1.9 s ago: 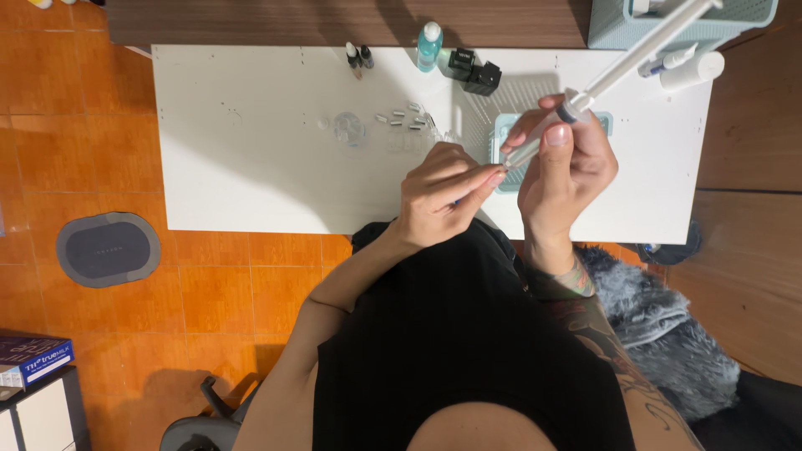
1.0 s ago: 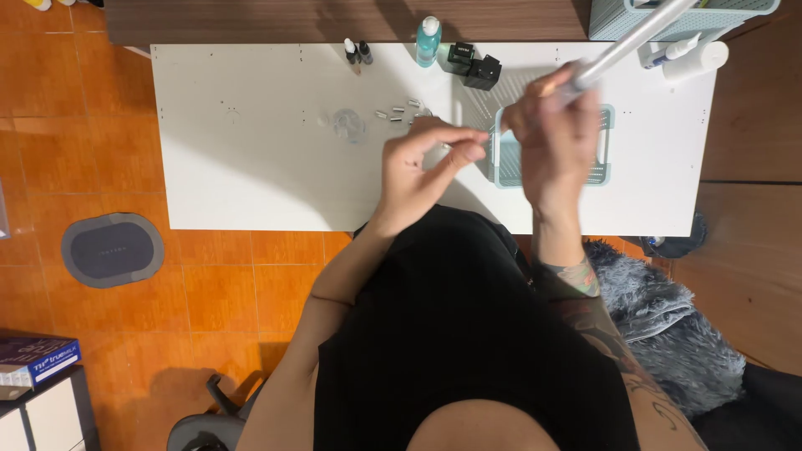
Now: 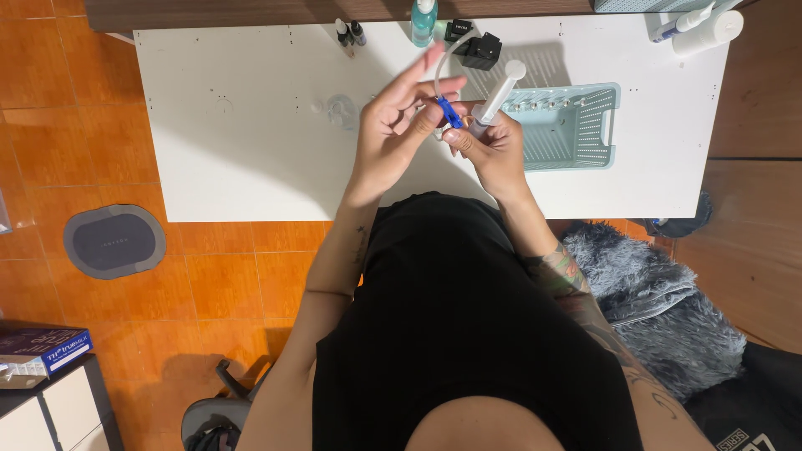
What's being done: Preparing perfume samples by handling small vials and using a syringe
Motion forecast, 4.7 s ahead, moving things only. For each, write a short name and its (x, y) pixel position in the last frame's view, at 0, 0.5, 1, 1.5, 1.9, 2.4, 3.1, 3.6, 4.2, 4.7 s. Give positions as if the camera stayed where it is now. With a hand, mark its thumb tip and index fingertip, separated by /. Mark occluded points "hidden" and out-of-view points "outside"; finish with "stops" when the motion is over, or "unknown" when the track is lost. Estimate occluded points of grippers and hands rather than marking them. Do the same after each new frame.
clear plastic syringe: (490, 108) (494, 109) (496, 107) (499, 94) (509, 75) (536, 110) (534, 164) (548, 165) (560, 118) (562, 119)
clear tube with blue connector: (449, 111) (447, 110) (450, 112) (452, 117) (431, 126) (406, 156) (387, 177) stops
small clear glass vial: hidden hidden hidden hidden (448, 115) (448, 115) hidden hidden (461, 103) (477, 110)
left hand: (437, 106)/(429, 43) (437, 94)/(452, 83) (442, 98)/(454, 98) (457, 105)/(466, 103) (427, 110)/(435, 111) (401, 168)/(402, 172) (464, 119)/(447, 113) (462, 126)/(451, 126) (459, 116)/(450, 113) (474, 126)/(472, 110)
right hand: (448, 135)/(451, 112) (455, 131)/(450, 113) (453, 121)/(453, 118) (460, 110)/(455, 117) (502, 92)/(479, 86) (523, 112)/(526, 104) (546, 200)/(526, 141) (588, 186)/(541, 139) (620, 127)/(546, 106) (653, 121)/(561, 113)

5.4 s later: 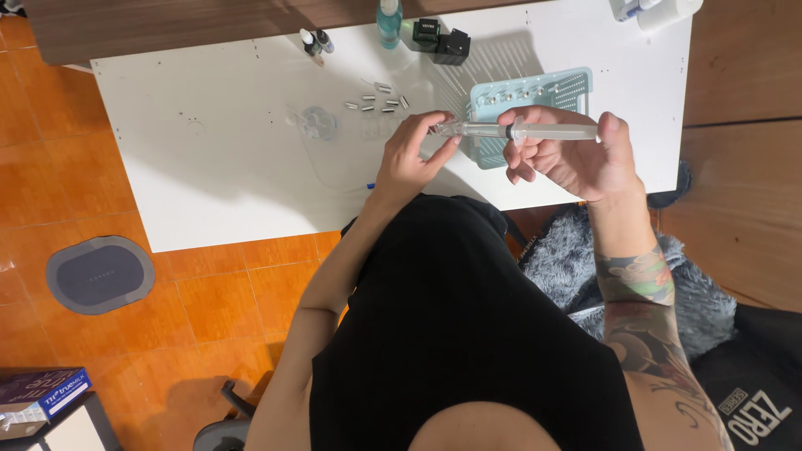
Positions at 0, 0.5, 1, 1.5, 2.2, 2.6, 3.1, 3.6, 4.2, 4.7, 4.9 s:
clear plastic syringe: (524, 130) (521, 125) (522, 123) (527, 119) (526, 118) (525, 119) (524, 118) (521, 118) (518, 119) (514, 118) (511, 118)
small clear glass vial: (445, 128) (434, 139) (435, 144) (436, 142) (436, 141) (437, 142) (436, 142) (436, 143) (434, 142) stops
right hand: (621, 114)/(509, 120) (628, 95)/(506, 123) (617, 87)/(503, 120) (633, 77)/(515, 116) (621, 83)/(513, 116) (622, 80)/(513, 116) (616, 79)/(513, 117) (605, 78)/(514, 117) (596, 79)/(515, 116) (586, 81)/(513, 115) (580, 79)/(508, 115)

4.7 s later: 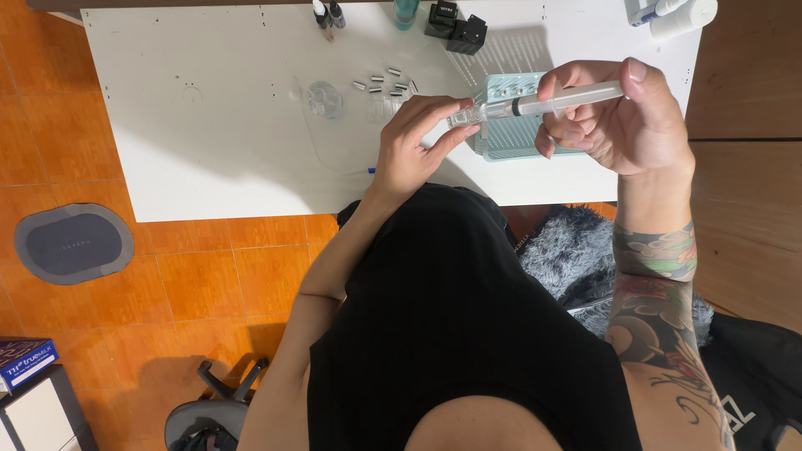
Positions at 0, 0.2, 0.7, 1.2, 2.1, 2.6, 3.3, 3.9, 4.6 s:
clear plastic syringe: (544, 101) (535, 102) (445, 121) (246, 132) (283, 107) (295, 106) (302, 105) (313, 109) hidden
small clear glass vial: (461, 116) (459, 115) (427, 117) (396, 165) (398, 169) (402, 169) (404, 166) stops
left hand: (473, 126)/(468, 104) (471, 125)/(466, 103) (439, 121)/(433, 102) (407, 167)/(394, 153) (407, 171)/(394, 157) (411, 171)/(399, 157) (413, 170)/(401, 155) (416, 170)/(408, 149) (418, 167)/(407, 148)
right hand: (626, 65)/(541, 99) (620, 63)/(536, 98) (564, 55)/(493, 92) (373, 45)/(347, 65) (315, 72)/(309, 91) (314, 84)/(308, 96) (314, 90)/(313, 100) (326, 96)/(318, 100) (380, 119)/(372, 112)

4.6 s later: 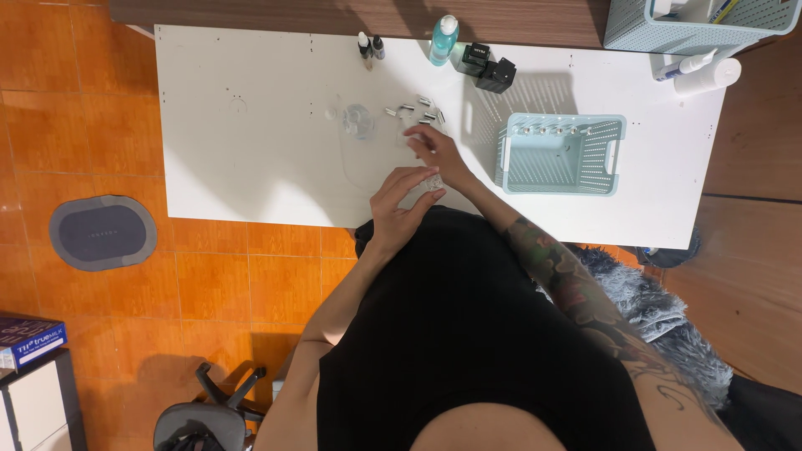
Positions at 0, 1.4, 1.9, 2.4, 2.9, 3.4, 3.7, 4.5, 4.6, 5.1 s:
small clear glass vial: (434, 183) (441, 183) (438, 181) (433, 172) (433, 161) (451, 145) (461, 147) (464, 155) stops
silver spray cap: (440, 115) (440, 115) (440, 115) (452, 112) (469, 104) (535, 126) (515, 142) (495, 157) stops
left hand: (443, 187)/(435, 168) (450, 190)/(440, 174) (447, 184)/(440, 168) (444, 177)/(437, 156) (447, 168)/(438, 147) (458, 150)/(453, 136) (467, 151)/(462, 133) (474, 159)/(472, 142) stops
right hand: (409, 142)/(402, 135) (460, 159)/(467, 147) (447, 119)/(453, 114) (446, 119)/(453, 118) (461, 115)/(464, 106) (518, 140)/(517, 120) (498, 151)/(500, 132) (470, 161)/(464, 147) stops

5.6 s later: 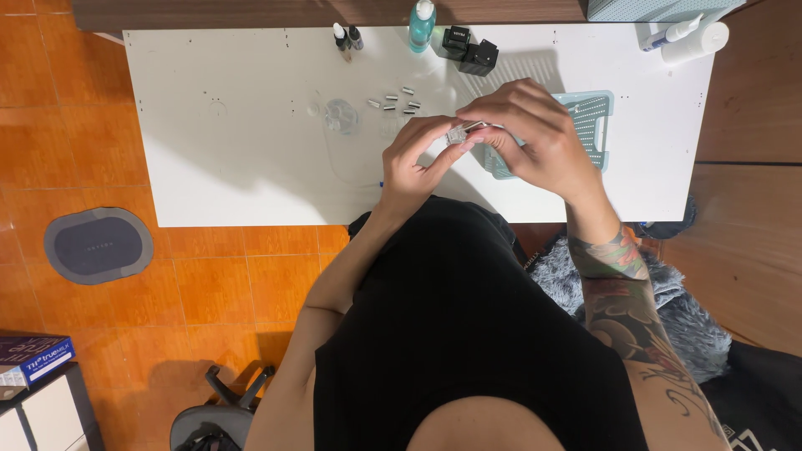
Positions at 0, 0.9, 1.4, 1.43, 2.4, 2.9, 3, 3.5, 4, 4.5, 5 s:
small clear glass vial: (456, 135) (459, 135) (460, 138) (460, 137) (462, 145) (463, 143) (464, 143) (464, 144) (466, 144) (472, 140) (474, 145)
silver spray cap: (474, 127) (481, 127) (476, 136) (477, 135) (483, 142) (487, 142) (488, 140) (486, 143) (488, 142) (495, 135) (497, 141)
left hand: (465, 139)/(458, 124) (468, 141)/(462, 124) (470, 147)/(467, 122) (470, 147)/(467, 122) (479, 152)/(476, 128) (478, 151)/(476, 127) (480, 151)/(478, 127) (482, 152)/(480, 125) (484, 151)/(482, 128) (490, 148)/(485, 125) (495, 151)/(488, 131)
right hand: (471, 138)/(461, 117) (472, 138)/(474, 116) (464, 148)/(463, 132) (464, 150)/(463, 131) (476, 154)/(467, 136) (488, 149)/(470, 130) (493, 143)/(474, 129) (492, 143)/(472, 141) (481, 144)/(475, 132) (484, 141)/(482, 127) (492, 145)/(486, 127)

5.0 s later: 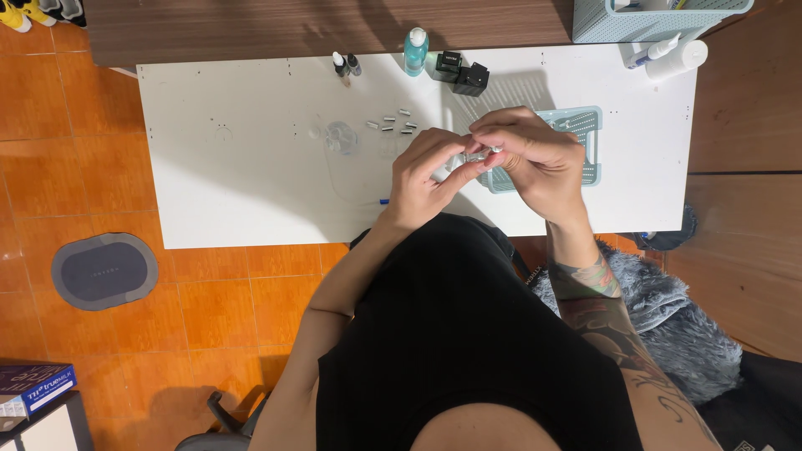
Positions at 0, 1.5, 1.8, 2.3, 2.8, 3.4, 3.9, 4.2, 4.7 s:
small clear glass vial: (466, 157) (472, 151) (478, 152) (482, 141) (531, 136) (538, 142) (517, 145) stops
silver spray cap: (486, 150) (489, 144) (500, 146) (499, 133) (554, 133) (540, 138) (518, 143) stops
left hand: (486, 161)/(479, 143) (485, 155)/(480, 137) (493, 160)/(489, 137) (492, 146)/(483, 132) (539, 145)/(536, 127) (479, 146)/(466, 102) (430, 148)/(416, 116) (428, 148)/(415, 117) (406, 148)/(395, 124)
right hand: (481, 155)/(475, 138) (488, 148)/(494, 123) (489, 152)/(493, 132) (508, 144)/(511, 101) (552, 138)/(555, 118) (534, 142)/(537, 131) (516, 148)/(514, 138) (517, 149)/(513, 140) (517, 152)/(520, 132)

